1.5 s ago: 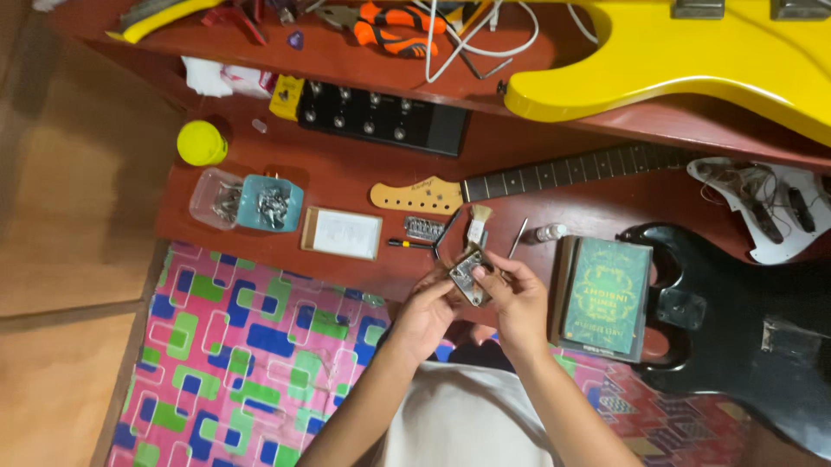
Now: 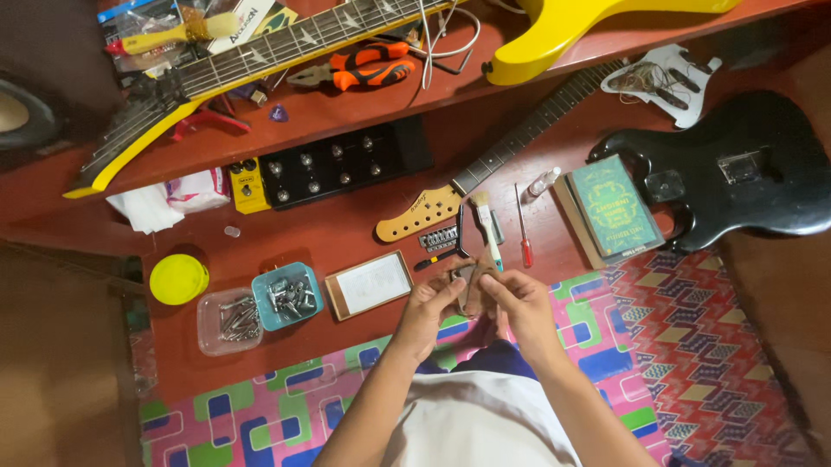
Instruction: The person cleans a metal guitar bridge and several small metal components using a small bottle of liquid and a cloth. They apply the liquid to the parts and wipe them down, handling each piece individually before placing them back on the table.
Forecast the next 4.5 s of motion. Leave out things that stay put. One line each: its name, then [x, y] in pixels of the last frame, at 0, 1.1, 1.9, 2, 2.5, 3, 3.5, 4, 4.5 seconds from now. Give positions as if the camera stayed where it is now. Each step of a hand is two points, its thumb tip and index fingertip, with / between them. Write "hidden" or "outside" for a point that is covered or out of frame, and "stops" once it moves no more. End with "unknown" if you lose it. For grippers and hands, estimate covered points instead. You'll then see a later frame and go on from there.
square chrome neck plate: [465, 283] [528, 243] [487, 250] [483, 251] [459, 255] [467, 260] [474, 265] [413, 278] [360, 279]
brown cloth: [478, 283] [514, 220] [495, 250] [495, 239] [465, 235] [432, 270] [490, 265] [511, 229] [532, 199]
left hand: [469, 281]/[470, 280] [525, 221]/[519, 216] [495, 249]/[498, 218] [506, 244]/[479, 218] [461, 245]/[460, 238] [417, 258]/[446, 249] [488, 250]/[477, 238] [414, 280]/[411, 288] [356, 278]/[347, 263]
right hand: [484, 282]/[487, 287] [540, 226]/[538, 225] [537, 269]/[526, 249] [540, 246]/[529, 231] [497, 274]/[475, 240] [433, 306]/[433, 272] [488, 274]/[490, 257] [522, 229]/[524, 224] [445, 244]/[435, 233]

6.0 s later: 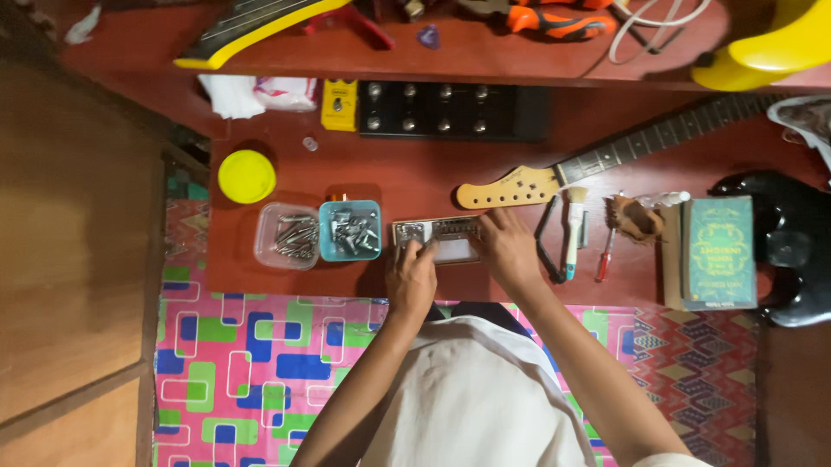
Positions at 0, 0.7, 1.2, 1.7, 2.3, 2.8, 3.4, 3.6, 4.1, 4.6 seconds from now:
square chrome neck plate: [412, 237] [407, 178] stops
metal guitar bridge with saddles: [456, 228] [454, 172] stops
shallow white-lined cardboard tray: [438, 241] [441, 241] [441, 243] [441, 243] [435, 234] [435, 230] [433, 208] [435, 188] [433, 181] [433, 181]
flat grey metal block: [584, 228] [589, 222] [581, 238] [462, 253] [452, 193] stops
guitar neck with wooden headstock: [621, 152] [621, 152] [621, 152] [621, 152] [624, 152] [631, 150] [648, 151] [646, 156] [636, 158] [636, 158]
blue tub of metal parts: [351, 230] [351, 230] [351, 230] [351, 230] [351, 230] [351, 230] [351, 230] [351, 230] [351, 230] [382, 233]
left hand: [429, 258]/[435, 247] [470, 276]/[483, 261] [457, 271]/[464, 263] [442, 273]/[449, 260] [430, 267]/[437, 256] [433, 264]/[441, 254] [433, 241]/[441, 231] [438, 223]/[444, 212] [347, 267]/[360, 260] [260, 252]/[248, 242]
right hand: [475, 241]/[479, 229] [589, 239]/[602, 236] [603, 246]/[604, 235] [477, 250]/[476, 248] [490, 226]/[484, 200] [504, 219]/[492, 187] [506, 232]/[513, 194] [518, 228]/[512, 192] [374, 242]/[393, 209] [403, 247]/[410, 221]

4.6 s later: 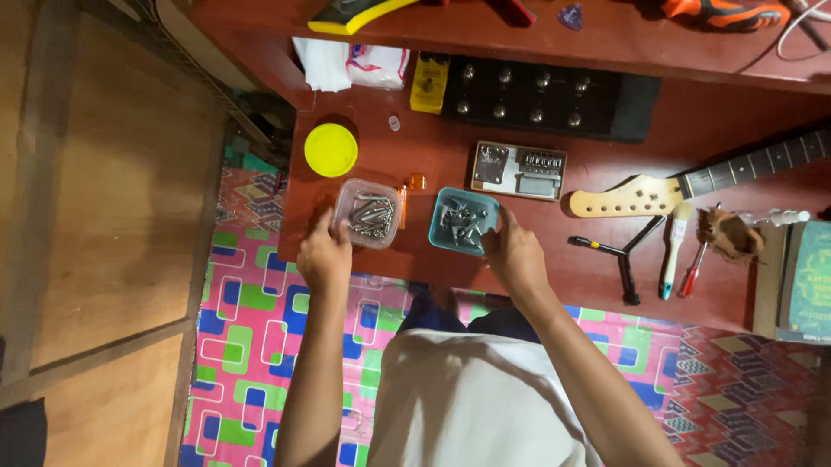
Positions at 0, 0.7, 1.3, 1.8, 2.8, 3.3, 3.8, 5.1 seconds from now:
blue tub of metal parts: [464, 221] [372, 192] [348, 198] [362, 194] stops
clear tub of screws and springs: [367, 214] [401, 284] [438, 272] [494, 251] [525, 249] stops
white paintbrush with teal tip: [674, 250] [674, 250] [674, 250] [674, 250] [674, 250] [674, 250] [677, 253] [736, 306]
small metal spring: hidden hidden hidden hidden hidden [531, 239] [530, 248] [653, 267]
left hand: [342, 225]/[330, 214] [373, 305]/[371, 293] [414, 284]/[413, 271] [476, 263]/[457, 232] [524, 248]/[521, 238] [521, 246]/[532, 230] [530, 256]/[530, 234] [661, 277]/[668, 257]
right hand: [488, 236]/[494, 211] [395, 196]/[394, 178] [370, 202]/[375, 186] [516, 229]/[522, 209] [680, 292]/[688, 270] [682, 286]/[692, 265] [631, 296]/[640, 284] [749, 338]/[741, 328]

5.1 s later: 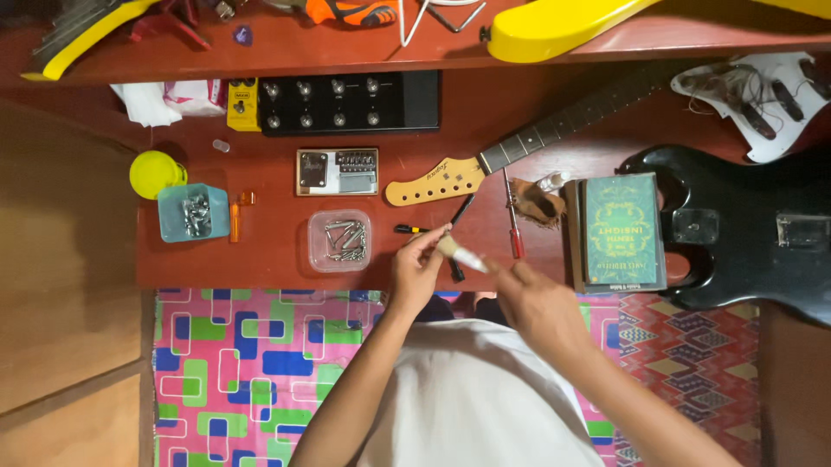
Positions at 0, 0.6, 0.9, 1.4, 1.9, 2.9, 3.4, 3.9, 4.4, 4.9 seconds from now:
white paintbrush with teal tip: [475, 262] [488, 271] [478, 274] [482, 267] [489, 279] [503, 233] stops
small clear spray bottle: [552, 182] [552, 182] [552, 182] [552, 182] [552, 182] [552, 182] [563, 184] [504, 227] [492, 245] [475, 257]
small metal spring: [438, 239] [441, 239] [431, 238] [434, 249] [464, 236] [438, 221] [457, 198] [472, 216] [463, 232] [442, 241]
left hand: [447, 247]/[450, 227] [441, 243]/[440, 218] [434, 241]/[431, 221] [441, 255]/[430, 249] [464, 252]/[465, 232] [444, 227]/[441, 208] [459, 203]/[452, 167] [470, 222]/[469, 181] [467, 244]/[460, 198] [458, 262]/[446, 214]
right hand: [499, 291]/[496, 282] [514, 302]/[507, 284] [501, 307]/[493, 293] [505, 299]/[494, 286] [518, 304]/[507, 297] [509, 220]/[528, 196] [585, 169]/[588, 130] [508, 250]/[494, 200] [494, 276]/[479, 222] [482, 284]/[452, 239]

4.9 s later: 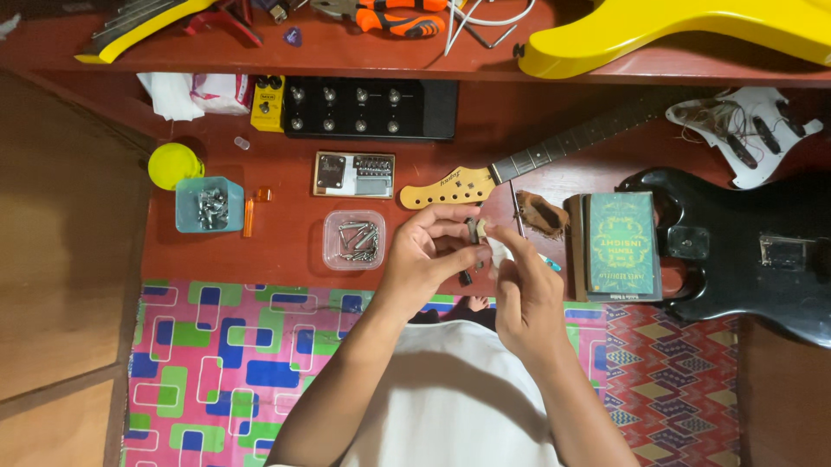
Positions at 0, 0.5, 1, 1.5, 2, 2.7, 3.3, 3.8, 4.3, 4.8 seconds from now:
brown cloth: [543, 214] [543, 214] [543, 214] [536, 208] [558, 216] [535, 247] [434, 255] [408, 285] [443, 290] [507, 266]
small clear spray bottle: [501, 254] [509, 225] [493, 218] stops
small metal spring: [474, 236] [465, 233] [447, 236] [463, 226] [536, 232] hidden hidden hidden hidden hidden
left hand: [490, 255]/[478, 212] [489, 249]/[477, 216] [458, 228]/[453, 215] [471, 213]/[466, 205] [543, 219]/[536, 214] [515, 250]/[520, 251] [424, 259]/[423, 246] [403, 293]/[404, 280] [433, 281]/[434, 276] [491, 267]/[495, 258]
right hand: [512, 278]/[487, 233] [517, 237]/[523, 185] [483, 219]/[494, 207] [536, 221]/[551, 187] [560, 232]/[545, 236] [542, 246]/[535, 236] [440, 275]/[444, 262] [411, 303]/[419, 293] [446, 306]/[447, 307] [507, 279]/[513, 279]

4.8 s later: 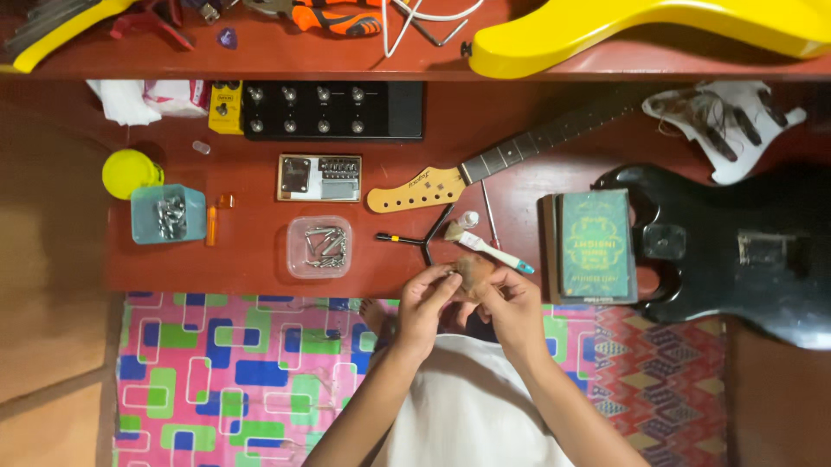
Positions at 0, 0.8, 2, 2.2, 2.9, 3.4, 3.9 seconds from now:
brown cloth: [473, 275] [473, 264] [375, 291] [361, 301] [419, 256] [462, 242] [497, 225]
small metal spring: hidden [454, 268] [365, 278] [358, 278] hidden hidden hidden
left hand: [457, 276]/[461, 266] [450, 266]/[452, 255] [357, 279]/[360, 268] [350, 278]/[358, 272] [405, 260]/[412, 246] [457, 260]/[453, 243] [409, 255]/[404, 248]
right hand: [474, 288]/[479, 287] [482, 285]/[474, 278] [377, 303]/[389, 293] [361, 306]/[372, 289] [416, 290]/[414, 275] [469, 245]/[466, 238] [509, 230]/[512, 221]

